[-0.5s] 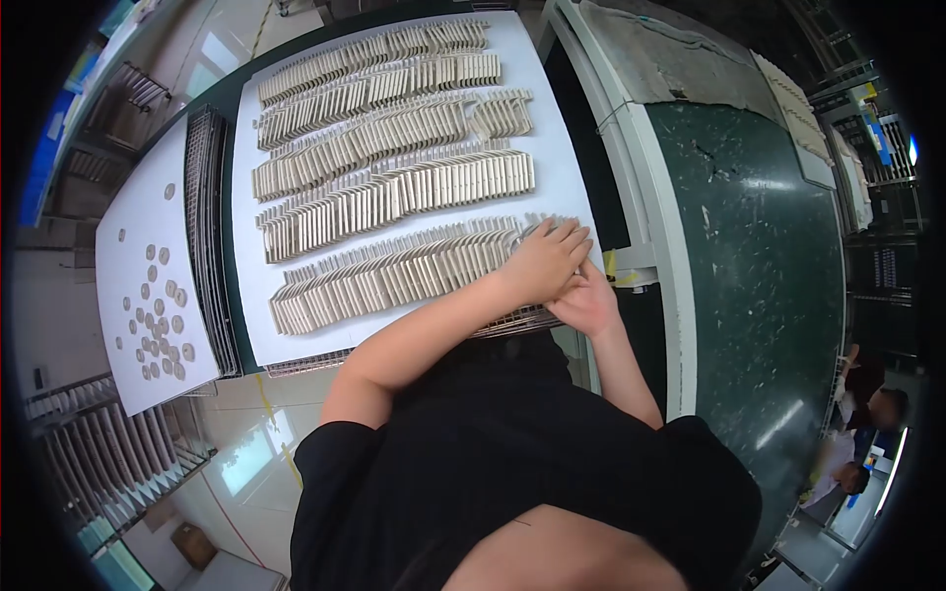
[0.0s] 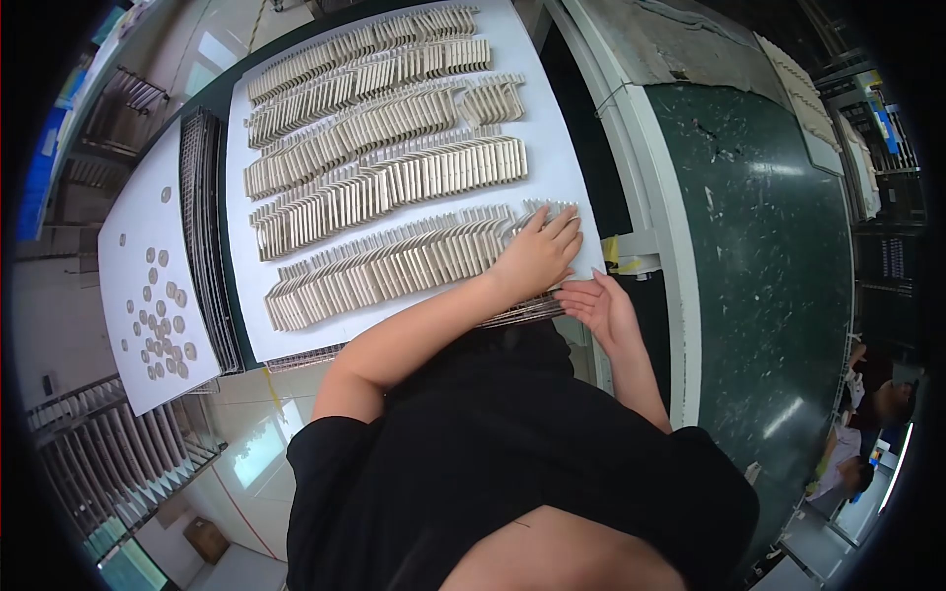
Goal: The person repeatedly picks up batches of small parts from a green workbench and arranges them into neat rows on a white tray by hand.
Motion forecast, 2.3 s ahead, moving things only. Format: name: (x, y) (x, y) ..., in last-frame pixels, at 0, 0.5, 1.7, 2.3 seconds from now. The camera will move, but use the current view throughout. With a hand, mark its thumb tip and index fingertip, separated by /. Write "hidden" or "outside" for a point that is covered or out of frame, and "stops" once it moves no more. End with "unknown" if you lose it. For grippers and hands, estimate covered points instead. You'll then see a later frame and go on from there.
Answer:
batch of small beige parts: (548, 236) (546, 238) (515, 238) (519, 238)
left hand: (568, 271)/(577, 234) (529, 282)/(548, 243) (517, 278)/(526, 229) (222, 338)/(218, 338)
right hand: (595, 269)/(569, 281) (573, 241)/(567, 227) (540, 242)/(540, 223) (596, 242)/(602, 241)

